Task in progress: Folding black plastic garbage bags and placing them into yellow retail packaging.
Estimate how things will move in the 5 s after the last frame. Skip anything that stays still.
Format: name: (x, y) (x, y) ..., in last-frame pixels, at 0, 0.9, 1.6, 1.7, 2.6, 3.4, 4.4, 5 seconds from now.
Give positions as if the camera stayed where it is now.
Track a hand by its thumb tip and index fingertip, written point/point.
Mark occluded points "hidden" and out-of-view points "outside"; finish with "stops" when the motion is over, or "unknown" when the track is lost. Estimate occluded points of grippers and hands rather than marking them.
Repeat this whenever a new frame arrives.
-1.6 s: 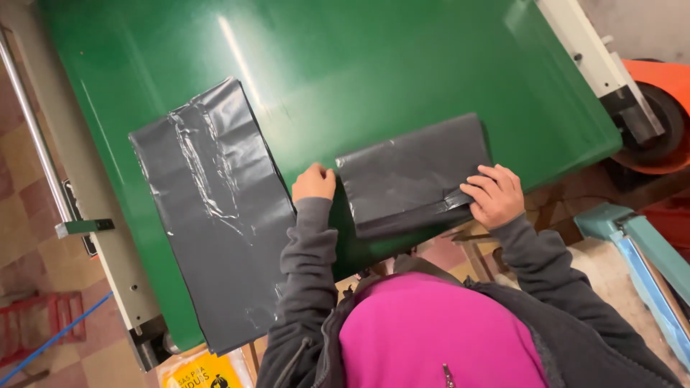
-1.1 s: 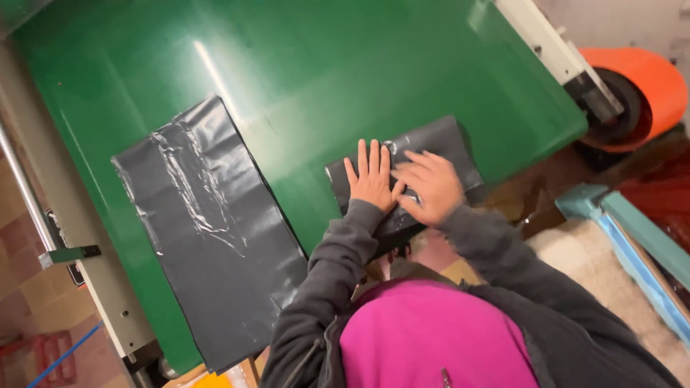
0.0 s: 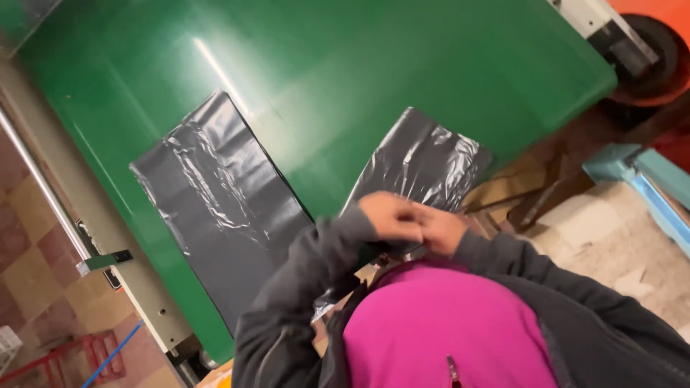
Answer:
black garbage bag stack: (423, 172) (385, 180) stops
black garbage bag stack: (224, 210) (224, 210) (254, 250) (246, 248) (263, 195) (260, 204) (251, 243) (260, 240)
left hand: (412, 231)/(410, 225) (327, 253)/(299, 233) (276, 376)/(256, 351) (261, 364)/(256, 349) (213, 259)/(217, 256) (202, 271)/(215, 268) (231, 283)/(214, 284) (255, 307)/(224, 285)
right hand: (416, 237)/(398, 221) (388, 271)/(391, 268) (353, 288)/(346, 283) (332, 279)/(320, 285) (234, 143)/(227, 119) (219, 155)/(207, 136) (273, 250)/(270, 241) (261, 236)/(249, 204)

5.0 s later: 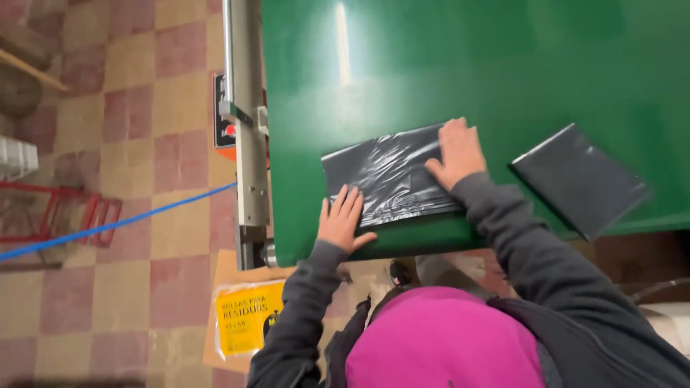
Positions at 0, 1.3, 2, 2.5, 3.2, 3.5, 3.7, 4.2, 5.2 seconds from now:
black garbage bag stack: (395, 176) (437, 190) (442, 201) (461, 225) (456, 223) (449, 224) (443, 224) (435, 217) hidden
yellow retail package: (250, 317) (250, 317) (255, 323) (283, 234) (405, 142) (396, 145) (390, 150) (377, 148) (407, 139)
left hand: (374, 229)/(358, 193) (404, 200)/(394, 192) (287, 315)/(283, 317) (328, 238)/(327, 234) (447, 184)/(435, 168) (442, 165)/(437, 161) (436, 159)/(432, 157) (392, 203)/(373, 206) (365, 243)/(374, 242)
right hand: (423, 167)/(435, 131) (447, 176)/(447, 152) (450, 193)/(453, 185) (483, 210)/(471, 199) (480, 216)/(476, 199) (457, 211)/(453, 189) (452, 213)/(447, 191) (448, 167)/(441, 163) (464, 139)/(472, 147)

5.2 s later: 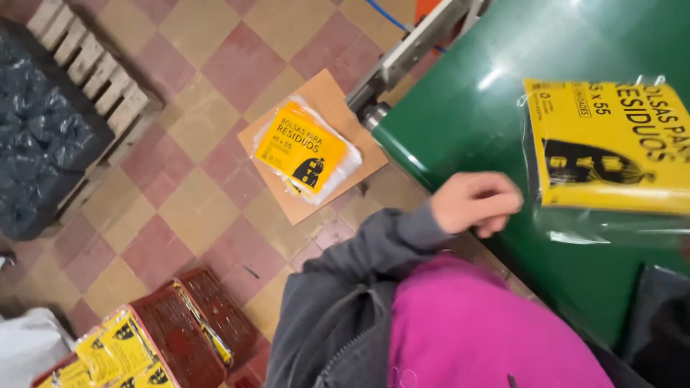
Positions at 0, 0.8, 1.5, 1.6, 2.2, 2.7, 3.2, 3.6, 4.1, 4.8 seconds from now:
black garbage bag stack: (660, 318) (654, 319) (650, 320) (651, 319) (681, 379) (669, 345) (681, 338) (614, 369) hidden hidden
yellow retail package: (609, 151) (548, 174) stops
yellow retail package: (302, 149) (302, 142) (300, 127) (399, 122) outside outside outside (674, 330) outside (576, 156)
left hand: (505, 193)/(507, 200) (326, 162)/(322, 160) (313, 131)/(320, 123) (417, 162)/(421, 152) outside outside (638, 267)/(629, 257) (587, 323)/(585, 314) (602, 180)/(598, 170) (595, 217)/(613, 151)

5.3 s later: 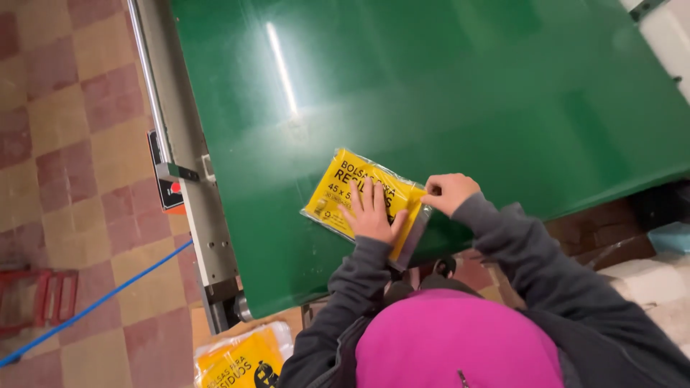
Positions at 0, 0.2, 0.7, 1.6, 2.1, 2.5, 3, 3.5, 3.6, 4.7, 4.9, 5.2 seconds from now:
yellow retail package: (361, 210) (416, 192) (633, 333) (619, 321) (641, 317) (646, 315) (656, 315) outside stops
yellow retail package: (367, 203) (415, 200) outside outside outside outside outside stops
left hand: (408, 212)/(376, 182) (455, 224)/(427, 181) (658, 359)/(668, 337) (684, 290)/(673, 286) outside outside outside outside outside (665, 375)/outside (665, 372)/outside outside
right hand: (425, 200)/(432, 195) (476, 210)/(480, 206) outside outside outside outside outside outside outside outside stops

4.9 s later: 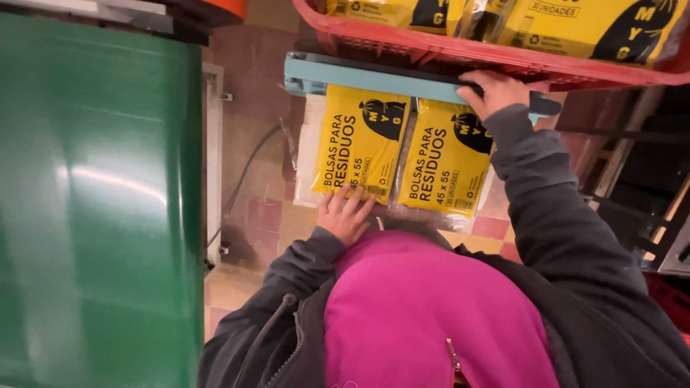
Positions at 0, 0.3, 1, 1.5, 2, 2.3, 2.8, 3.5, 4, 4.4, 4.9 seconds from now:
yellow retail package: (361, 144) (361, 144) (361, 144) (362, 150) (370, 145) (343, 161) (371, 147) outside (376, 20) hidden hidden
yellow retail package: (446, 158) (446, 158) (446, 158) (446, 158) (444, 156) (461, 185) (399, 184) outside (374, 9) hidden hidden
light blue heat sealer arm: (424, 86) (427, 89) (427, 85) (431, 100) (440, 91) stops
left hand: (369, 222)/(372, 195) (393, 170)/(384, 135) (396, 160)/(381, 122) (368, 150)/(327, 117) (368, 137)/(357, 124) (332, 160)/(322, 150) (334, 176)/(349, 138) outside (317, 153)/(304, 136) (290, 307)/(283, 299) (208, 327)/(159, 333)
right hand: (459, 89)/(464, 76) (460, 90)/(466, 77) (461, 87)/(467, 75) (469, 100)/(468, 91) (464, 153)/(484, 153) (488, 182)/(496, 173) (434, 171)/(433, 149) (459, 61)/(453, 42) (382, 201)/(373, 201) (300, 225)/(299, 228) (201, 193)/(199, 206)

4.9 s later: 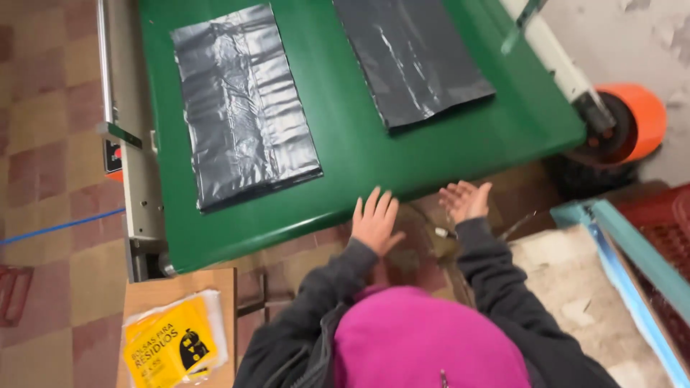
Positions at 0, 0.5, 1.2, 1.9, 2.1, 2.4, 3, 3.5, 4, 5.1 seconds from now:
black garbage bag stack: (412, 52) (412, 52) (406, 39) (424, 110) (422, 112) (417, 120) (430, 139) (440, 128) (424, 143) (450, 129)
left hand: (403, 238)/(395, 201) (413, 167)/(406, 123) (430, 134)/(406, 108) (379, 114)/(375, 115) (377, 128)/(374, 127) (371, 125)/(371, 127) (361, 131)/(360, 132) (420, 116)/(414, 96) (422, 167)/(399, 126) (417, 109)/(406, 112)
right hand: (489, 187)/(459, 187) (497, 129)/(501, 126) (466, 84)/(476, 80) (475, 71)/(472, 89) (445, 46)/(453, 16) (434, 58)/(438, 47) (492, 139)/(483, 131) (459, 145)/(460, 132) (447, 108)/(450, 97) (476, 147)/(469, 146)

